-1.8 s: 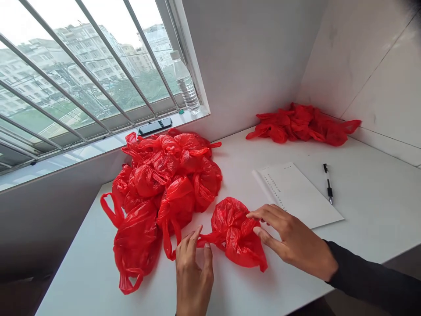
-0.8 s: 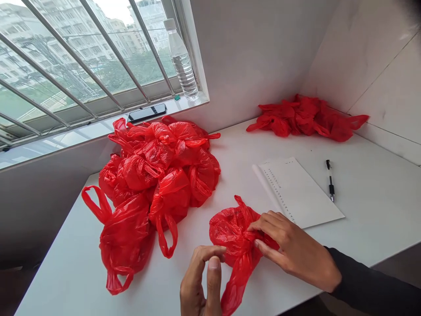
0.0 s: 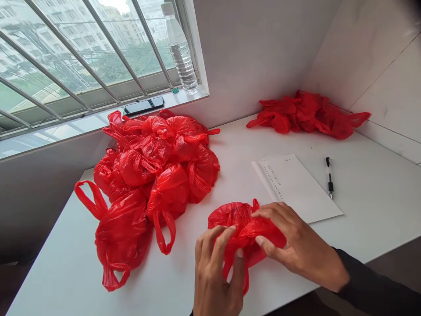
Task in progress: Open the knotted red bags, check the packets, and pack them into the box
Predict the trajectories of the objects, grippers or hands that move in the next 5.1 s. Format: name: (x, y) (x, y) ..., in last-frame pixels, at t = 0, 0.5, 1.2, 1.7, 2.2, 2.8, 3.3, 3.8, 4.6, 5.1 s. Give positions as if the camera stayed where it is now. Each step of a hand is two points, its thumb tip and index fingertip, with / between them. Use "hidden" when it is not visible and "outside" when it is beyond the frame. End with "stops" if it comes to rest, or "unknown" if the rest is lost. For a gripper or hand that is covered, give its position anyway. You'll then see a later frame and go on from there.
red plastic bag of packets: (238, 233) (243, 233) (247, 233) (250, 256) (263, 266) (265, 264) (268, 267) (261, 257) (265, 249) (261, 253)
left hand: (233, 249)/(234, 230) (213, 238)/(213, 236) (194, 241)/(209, 239) (243, 246)/(240, 233) (240, 232)/(249, 261) (258, 248)/(242, 243) (237, 243)/(252, 230) (225, 249)/(228, 218) (215, 241)/(212, 244) (223, 235)/(215, 239)
right hand: (262, 235)/(253, 221) (276, 214)/(271, 213) (291, 205)/(274, 200) (250, 237)/(257, 254) (256, 223)/(253, 220) (273, 263)/(263, 244) (249, 240)/(238, 238) (262, 216)/(265, 226) (305, 214)/(297, 189) (295, 255)/(286, 270)

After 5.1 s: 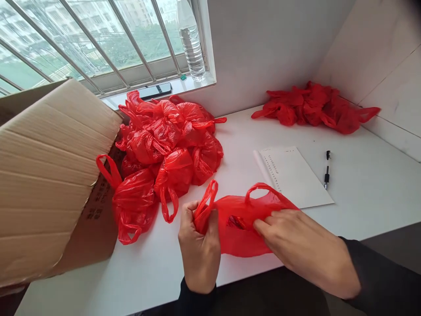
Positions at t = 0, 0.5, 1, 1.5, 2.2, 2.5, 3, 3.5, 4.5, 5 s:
red plastic bag of packets: (249, 225) (250, 231) (252, 223) (255, 220) (254, 238) (249, 238) (263, 180) (280, 130) hidden hidden
knotted red plastic bag: hidden hidden hidden hidden hidden hidden hidden (145, 140) outside outside
knotted red plastic bag: hidden hidden hidden hidden hidden hidden hidden hidden (207, 143) (158, 147)
left hand: (216, 206)/(209, 210) (222, 220)/(218, 217) (211, 221)/(221, 206) (307, 256)/(304, 226) (243, 235)/(242, 227) (219, 215)/(244, 196) (217, 218)/(211, 188) (157, 143)/(158, 137) outside unknown
right hand: (279, 230)/(269, 241) (279, 235)/(263, 237) (272, 193)/(271, 176) (254, 233)/(233, 234) (240, 177)/(224, 192) (232, 209)/(234, 215) (343, 106)/(332, 113) (278, 100)/(284, 89) (199, 135)/(207, 135) unknown

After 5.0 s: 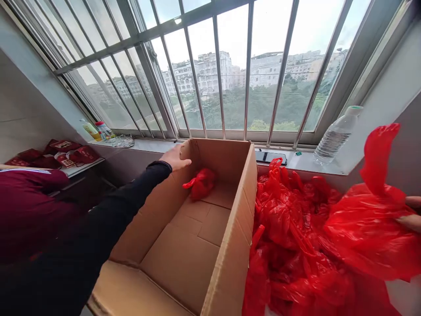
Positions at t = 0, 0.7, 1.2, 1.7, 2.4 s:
knotted red plastic bag: (292, 221) (218, 202) (222, 209) hidden hidden
knotted red plastic bag: hidden hidden hidden (314, 208) (250, 209)

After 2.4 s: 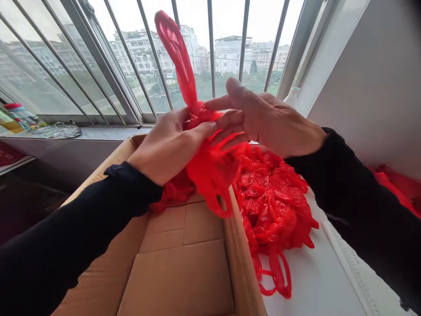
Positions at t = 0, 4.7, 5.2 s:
knotted red plastic bag: hidden (164, 220) (160, 229)
left hand: (220, 124)/(223, 126) (157, 202)/(154, 200) unknown
right hand: (229, 76)/(208, 116) (267, 160)/(274, 167) (276, 170)/(280, 173)

